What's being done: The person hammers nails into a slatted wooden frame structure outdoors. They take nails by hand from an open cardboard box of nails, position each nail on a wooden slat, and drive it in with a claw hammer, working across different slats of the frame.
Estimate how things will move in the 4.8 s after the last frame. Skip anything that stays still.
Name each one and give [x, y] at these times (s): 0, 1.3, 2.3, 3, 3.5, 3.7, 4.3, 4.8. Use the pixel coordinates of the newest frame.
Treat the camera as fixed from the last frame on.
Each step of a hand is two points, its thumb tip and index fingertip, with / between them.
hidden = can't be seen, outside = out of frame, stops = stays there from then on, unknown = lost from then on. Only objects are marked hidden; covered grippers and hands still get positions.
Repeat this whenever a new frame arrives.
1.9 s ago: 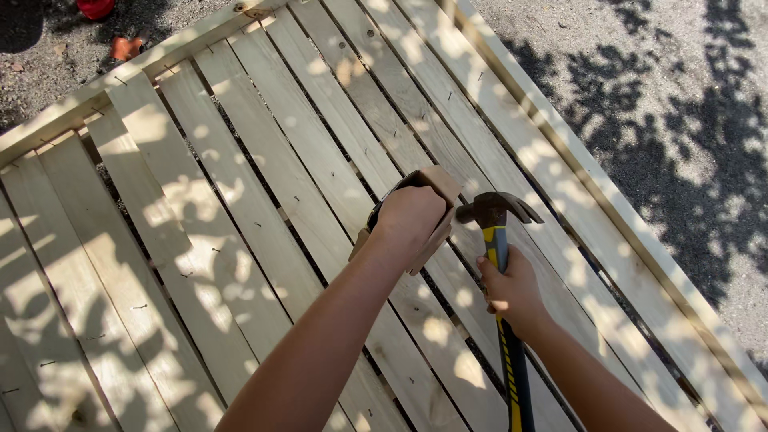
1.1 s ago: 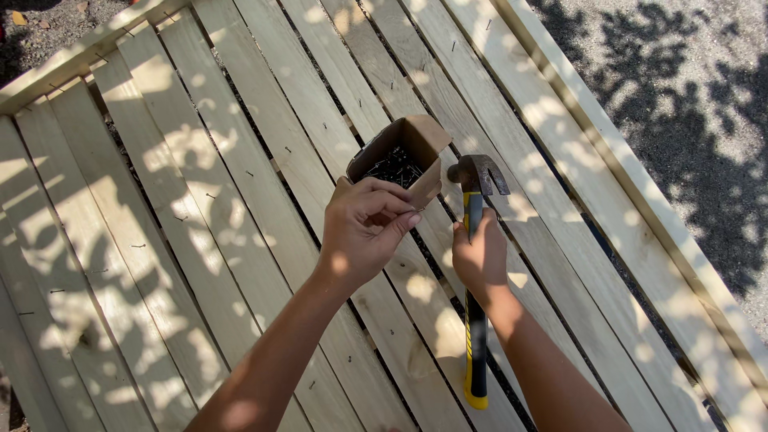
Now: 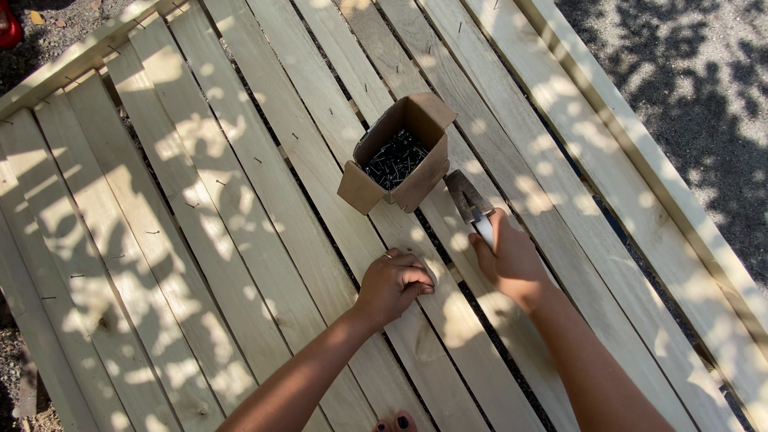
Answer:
claw hammer with yellow and black handle: [486, 233] [513, 257] [508, 344] [530, 327] [524, 265] [513, 233] [503, 242] [504, 239]
small metal nail: [432, 286] [432, 291] [428, 287] [408, 252] [408, 252] [408, 252] [408, 252] hidden
left hand: [432, 288]/[427, 287] [434, 291]/[430, 289] [437, 292]/[432, 287] [406, 257]/[427, 251] [383, 227]/[394, 228] [397, 150]/[403, 146] [393, 157]/[401, 158] [437, 192]/[433, 185]
right hand: [470, 237]/[486, 223] [489, 257]/[499, 243] [489, 348]/[505, 357] [510, 333]/[516, 339] [502, 260]/[515, 256] [497, 225]/[505, 227] [483, 232]/[500, 238] [483, 225]/[496, 229]

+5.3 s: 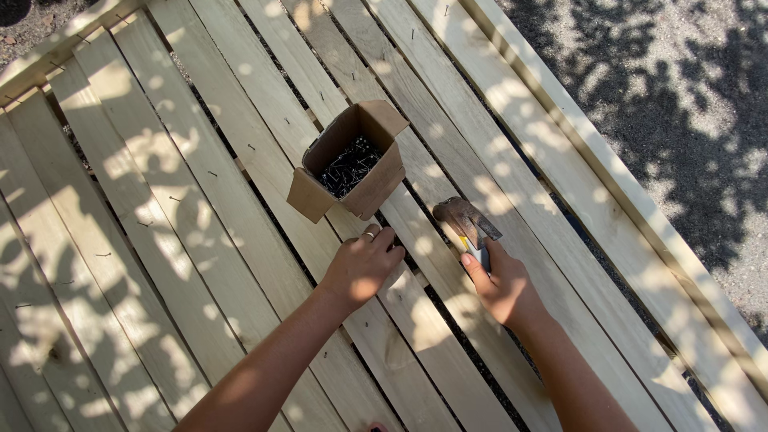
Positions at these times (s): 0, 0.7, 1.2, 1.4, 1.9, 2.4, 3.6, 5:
claw hammer with yellow and black handle: [480, 254] [504, 269] [503, 268] [502, 268] [501, 267] [512, 322] [501, 263] [533, 261]
small metal nail: [421, 230] [442, 265] [443, 266] [444, 266] [443, 266] [445, 267] [439, 266] hidden
left hand: [385, 262]/[387, 258] [441, 271]/[438, 267] [443, 269]/[440, 264] [443, 269]/[441, 264] [441, 272]/[439, 267] [441, 272]/[440, 266] [380, 183]/[385, 175] [462, 231]/[458, 228]
right hand: [463, 257]/[477, 253] [486, 264]/[486, 268] [486, 265]/[489, 272] [484, 266]/[489, 277] [484, 266]/[488, 274] [499, 328]/[503, 328] [484, 262]/[492, 265] [517, 253]/[520, 266]

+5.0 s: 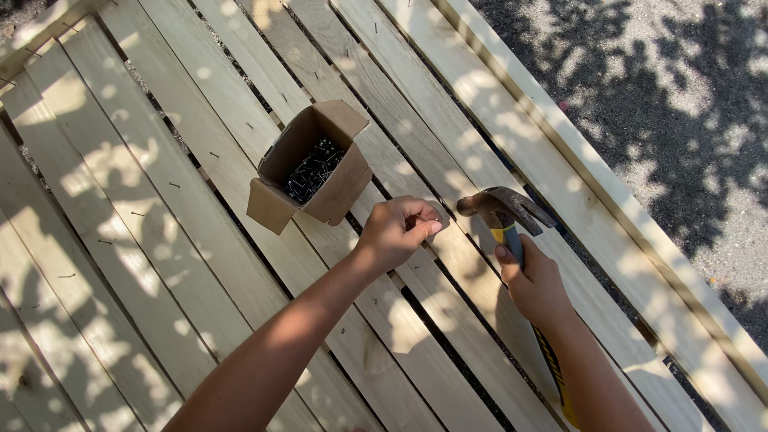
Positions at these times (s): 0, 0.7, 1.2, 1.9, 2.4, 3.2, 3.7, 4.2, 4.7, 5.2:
claw hammer with yellow and black handle: [514, 252] [503, 262] [506, 260] [504, 257] [504, 257] [548, 300] [545, 301] [514, 288] [488, 237] [504, 207]
small metal nail: [439, 223] [450, 237] [450, 235] [447, 236] [451, 242] [447, 237] stops
left hand: [439, 226]/[435, 223] [448, 237]/[442, 237] [449, 235]/[442, 237] [445, 232]/[442, 234] [450, 243]/[443, 240] [417, 227]/[437, 207] [409, 226]/[434, 205] [401, 221]/[437, 199] [308, 173]/[325, 159] [333, 151]/[340, 152]
right hand: [496, 245]/[501, 257] [481, 257]/[494, 245] [485, 256]/[494, 251] [484, 255]/[495, 254] [486, 256]/[494, 254] [529, 308]/[528, 302] [520, 307]/[519, 302] [492, 284]/[501, 280] [470, 233]/[474, 239] [481, 208]/[491, 220]

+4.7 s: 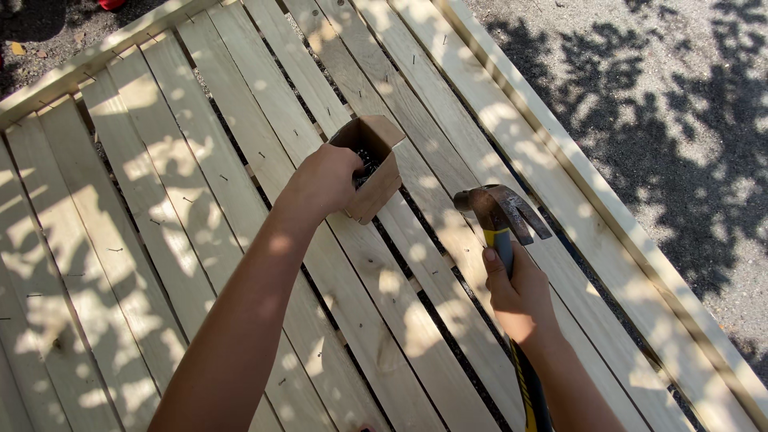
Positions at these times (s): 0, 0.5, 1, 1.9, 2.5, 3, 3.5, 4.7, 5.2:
claw hammer with yellow and black handle: [504, 257] [521, 229] [637, 259] [548, 263] [547, 261] [548, 257] [552, 254] stops
small metal nail: hidden hidden hidden [460, 237] [469, 239] [474, 235] [477, 233] [483, 234] [482, 238]
left hand: [342, 185]/[358, 174] [364, 169]/[369, 171] [353, 173]/[347, 168] [455, 236]/[459, 233] [468, 235]/[469, 235] [471, 233]/[472, 233] [475, 236]/[471, 232] [477, 236]/[480, 231] [479, 244]/[479, 236]
right hand: [487, 251]/[490, 259] [500, 228]/[508, 241] [626, 273]/[651, 300] [524, 252]/[529, 263] [526, 256]/[532, 261] [530, 254]/[535, 258] [534, 250]/[538, 259] [532, 249]/[538, 259] [538, 256]/[547, 263]

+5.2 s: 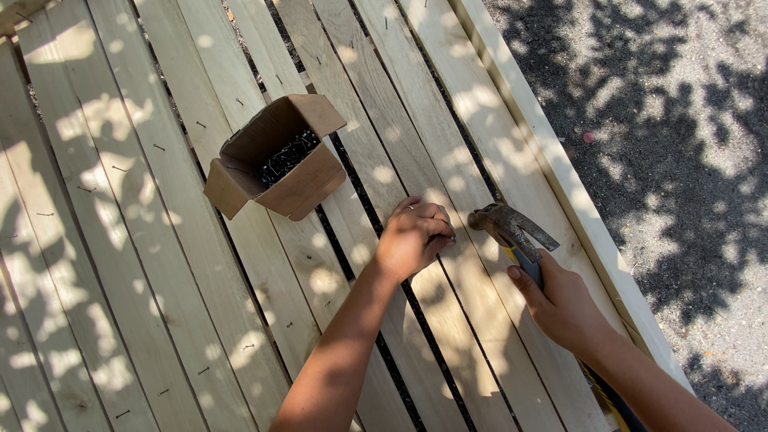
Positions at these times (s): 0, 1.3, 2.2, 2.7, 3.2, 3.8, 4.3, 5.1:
claw hammer with yellow and black handle: [532, 269] [507, 273] [480, 247] [521, 242] [548, 256] [580, 274] [612, 284] [566, 283]
open cardboard box of nails: [277, 158] [277, 158] [277, 158] [381, 181] [381, 195] stops
small metal nail: hidden hidden hidden hidden hidden [519, 265] [544, 262] [471, 215]
left hand: [450, 244]/[450, 236] [414, 220]/[429, 191] [305, 130]/[311, 123] [389, 164]/[394, 165] [415, 182]/[418, 173] [502, 271]/[513, 264] [535, 266]/[542, 259] [470, 212]/[455, 204]
right hand: [510, 268]/[522, 274] [498, 287]/[506, 280] [459, 240]/[470, 257] [499, 228]/[500, 242] [526, 247]/[534, 266] [554, 268]/[571, 278] [586, 270]/[591, 279] [537, 253]/[535, 259]

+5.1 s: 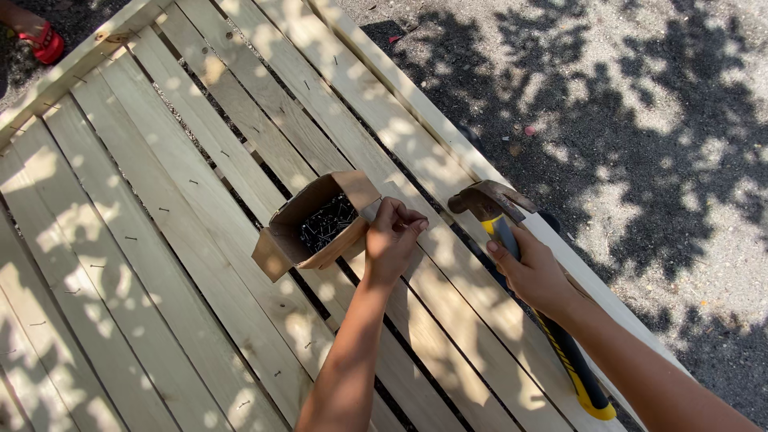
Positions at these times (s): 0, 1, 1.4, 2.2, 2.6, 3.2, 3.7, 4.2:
small metal nail: [425, 223] [428, 235] [428, 233] [428, 227] [428, 239] stops
left hand: [424, 221]/[408, 218] [426, 231]/[412, 229] [424, 230]/[413, 228] [424, 228]/[425, 221] [425, 241]/[424, 234] [435, 238]/[431, 234] [434, 240]/[432, 237] [428, 235]/[429, 235]
right hand: [488, 243]/[490, 249] [490, 255]/[499, 262] [490, 254]/[501, 259] [491, 252]/[502, 257] [498, 261]/[507, 260] [503, 270]/[514, 281] [502, 268]/[512, 271] [497, 262]/[506, 268]

